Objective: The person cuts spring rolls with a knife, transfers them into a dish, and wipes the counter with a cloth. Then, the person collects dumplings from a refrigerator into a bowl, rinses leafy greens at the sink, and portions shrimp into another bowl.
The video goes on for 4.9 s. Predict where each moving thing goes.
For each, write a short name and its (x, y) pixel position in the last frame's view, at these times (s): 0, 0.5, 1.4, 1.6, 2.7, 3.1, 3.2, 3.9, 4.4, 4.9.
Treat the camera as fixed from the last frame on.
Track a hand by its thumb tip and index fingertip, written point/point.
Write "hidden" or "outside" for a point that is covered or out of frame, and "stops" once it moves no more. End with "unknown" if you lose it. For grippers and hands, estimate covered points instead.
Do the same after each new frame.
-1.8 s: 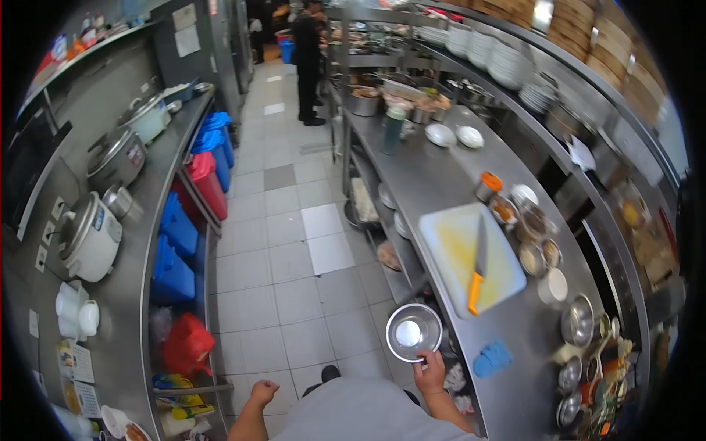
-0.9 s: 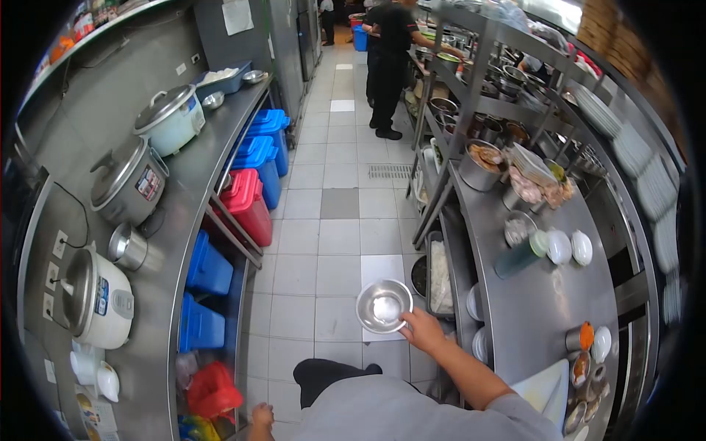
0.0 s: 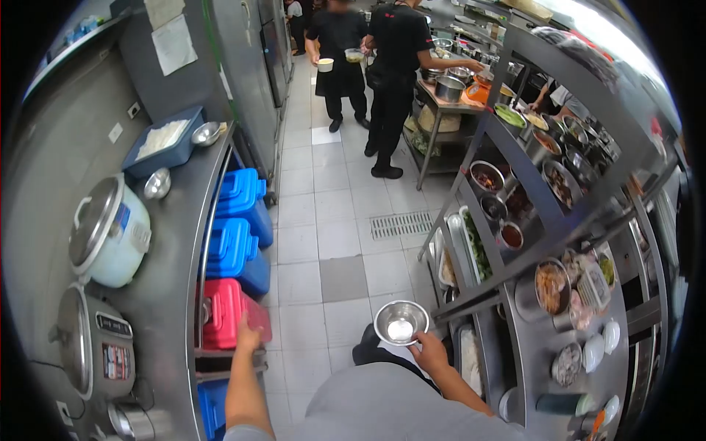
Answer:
small steel bowl: (400, 323) (390, 212) (411, 163) (413, 163) (388, 139) (372, 108) (365, 98) (330, 65) (332, 69) (325, 57)
grey refrigerator door: (245, 88) (245, 88) (245, 88) (245, 88) (245, 88) (245, 88) (245, 88) (245, 88) (245, 88) (241, 63)
left hand: (261, 324)/(252, 314) (298, 348)/(295, 355) (317, 249)/(315, 254) (313, 263)/(311, 264) (333, 229)/(334, 231) (308, 210)/(305, 213) (301, 187)/(298, 191) (310, 74)/(308, 81) (259, 29)/(253, 30) (255, 18)/(250, 20)
right hand: (410, 343)/(417, 336) (400, 229)/(404, 223) (418, 173)/(421, 170) (420, 173)/(423, 170) (398, 144)/(399, 142) (379, 112)/(381, 110) (372, 103)/(373, 100) (340, 67)/(338, 64) (335, 69)/(336, 69) (330, 57)/(330, 56)

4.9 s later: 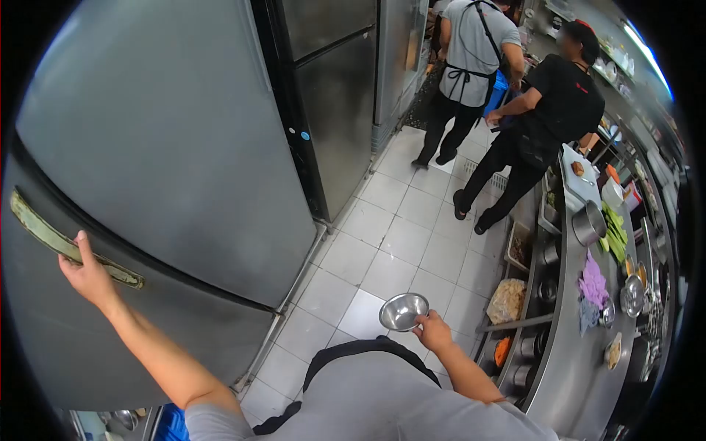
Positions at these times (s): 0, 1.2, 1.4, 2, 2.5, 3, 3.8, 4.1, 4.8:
small steel bowl: (404, 312) (324, 290) (324, 297) (283, 302) (240, 304) (252, 310) (270, 329) stops
grey refrigerator door: (127, 336) outside outside (188, 376) stops
left hand: (78, 229)/(71, 233) outside outside/(347, 440) (228, 395)/(226, 393) (233, 397)/(226, 392) (206, 343)/(201, 337) (175, 273)/(168, 268) stops
right hand: (413, 329)/(417, 322) (343, 297)/(341, 288) (342, 302)/(339, 294) (298, 316)/(297, 306) (258, 314)/(251, 304) (268, 314)/(262, 308) (283, 331)/(278, 327) (287, 330)/(283, 325) (286, 327)/(281, 323)

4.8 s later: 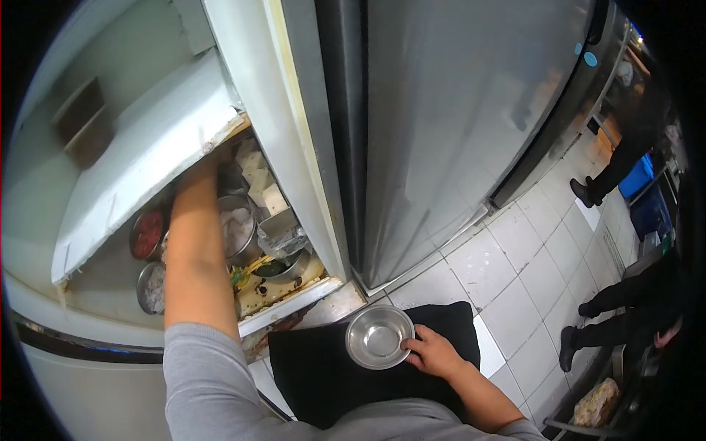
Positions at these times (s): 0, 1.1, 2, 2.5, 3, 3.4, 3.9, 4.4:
small steel bowl: (379, 336) (361, 326) (334, 318) (368, 322) (384, 323) (394, 323) (414, 314) (510, 326)
handful of white dumplings: hidden hidden (337, 319) (370, 322) (387, 323) (396, 324) (416, 316) (512, 326)
left hand: (230, 132)/(223, 121) (239, 136)/(233, 125) (250, 258)/(253, 246) unknown
right hand: (407, 355)/(403, 344) (390, 347)/(388, 335) (367, 340)/(360, 328) (393, 348)/(391, 336) (405, 350)/(407, 339) (411, 350)/(414, 339) (430, 342)/(433, 331) (520, 367)/(527, 348)

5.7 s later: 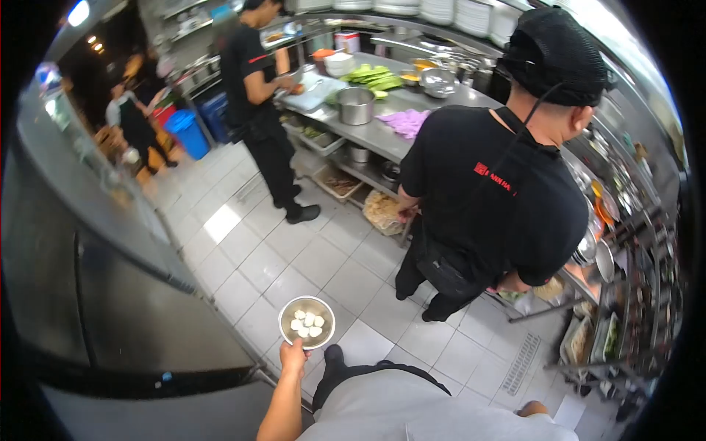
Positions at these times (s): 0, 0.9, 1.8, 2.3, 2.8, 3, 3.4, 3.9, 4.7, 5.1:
small steel bowl: (307, 322) (381, 310) (555, 401) (608, 404) (614, 423) (609, 428) (620, 412) hidden hidden hidden
handful of white dumplings: (307, 324) (373, 309) (541, 395) (597, 403) (605, 423) (600, 428) (612, 411) hidden hidden hidden
left hand: (299, 337)/(303, 336) (364, 310)/(365, 311) (556, 397)/(552, 396) (610, 398)/(607, 398) (615, 420)/(612, 421) (612, 423)/(609, 423) (622, 409)/(619, 409) unknown
right hand: (521, 410)/(527, 410) outside outside outside outside outside unknown

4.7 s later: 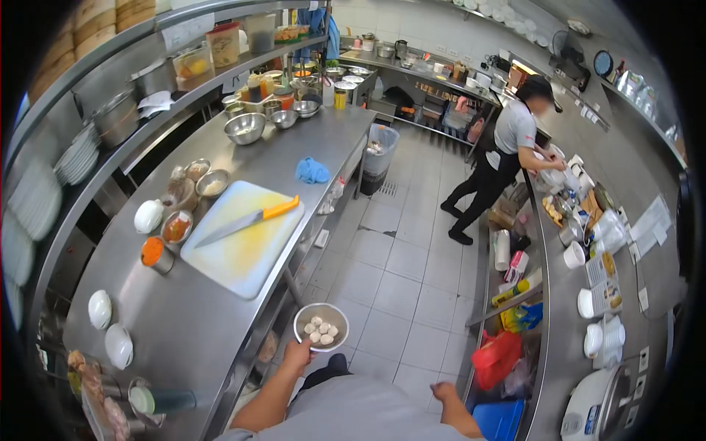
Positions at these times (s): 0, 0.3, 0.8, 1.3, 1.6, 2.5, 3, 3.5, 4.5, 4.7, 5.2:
small steel bowl: (321, 327) (335, 215) (279, 159) (227, 139) (227, 139) (227, 139) (227, 139) (227, 139) hidden hidden hidden
handful of white dumplings: (320, 331) (332, 225) (276, 170) (222, 154) (222, 154) hidden hidden hidden hidden hidden hidden
medium steel mixing bowl: (307, 108) (307, 108) (307, 108) (307, 108) (307, 108) (306, 107) (383, 83) (399, 83) (383, 70) (373, 66) (354, 63)
handful of chopped leafy greens: hidden hidden hidden hidden hidden (325, 84) (325, 84) (327, 79) (333, 69) (343, 50) (360, 55)
left hand: (309, 338)/(312, 340) (327, 224)/(329, 226) (282, 160)/(284, 161) (254, 146)/(254, 146) (286, 135)/(284, 135) (321, 100)/(317, 103) (381, 70)/(379, 71) (324, 83)/(319, 84) (330, 63)/(328, 63) (343, 48)/(341, 48) (352, 50)/(349, 51)
right hand: (430, 383)/(437, 385) (430, 384)/(434, 393) (460, 252)/(463, 257) (434, 233)/(436, 238) (421, 208)/(427, 213) (444, 184)/(447, 189) (400, 84)/(396, 81) (407, 82)/(406, 78) (393, 67)/(391, 64) (383, 61)/(382, 58) (366, 55)/(364, 53)

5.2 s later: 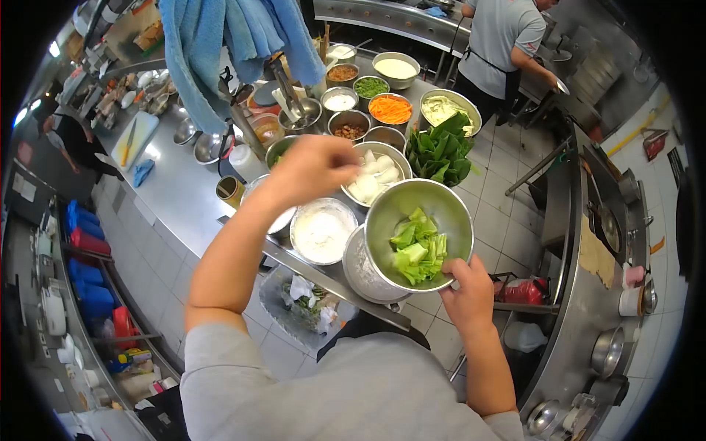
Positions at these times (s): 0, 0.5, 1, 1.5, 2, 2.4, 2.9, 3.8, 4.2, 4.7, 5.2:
medium steel mixing bowl: (419, 235) (438, 235) (395, 228) (393, 224) (418, 229) (444, 229) (531, 231) (577, 159) (605, 190) (632, 224) (636, 225)
handful of chopped leafy greens: (419, 248) (437, 244) (396, 235) (395, 230) (418, 236) (443, 234) (534, 239) (584, 163) (611, 192) (632, 224) (638, 228)
left hand: (350, 180)/(351, 168) (277, 170)/(276, 168) (283, 195)/(286, 193) (318, 170)/(321, 166) (293, 161)/(289, 157) (297, 148)/(291, 146) (281, 138)/(281, 130) (577, 171)/(585, 164) (608, 185)/(614, 188) (625, 194)/(628, 196) (635, 226)/(638, 230)
right hand: (438, 280)/(447, 269) (454, 273)/(462, 261) (424, 264)/(428, 251) (423, 259)/(425, 248) (439, 268)/(445, 258) (459, 266)/(469, 255) (539, 265)/(546, 258) (585, 181)/(587, 177) (604, 203)/(607, 201) (627, 228)/(629, 230) (632, 228)/(634, 230)

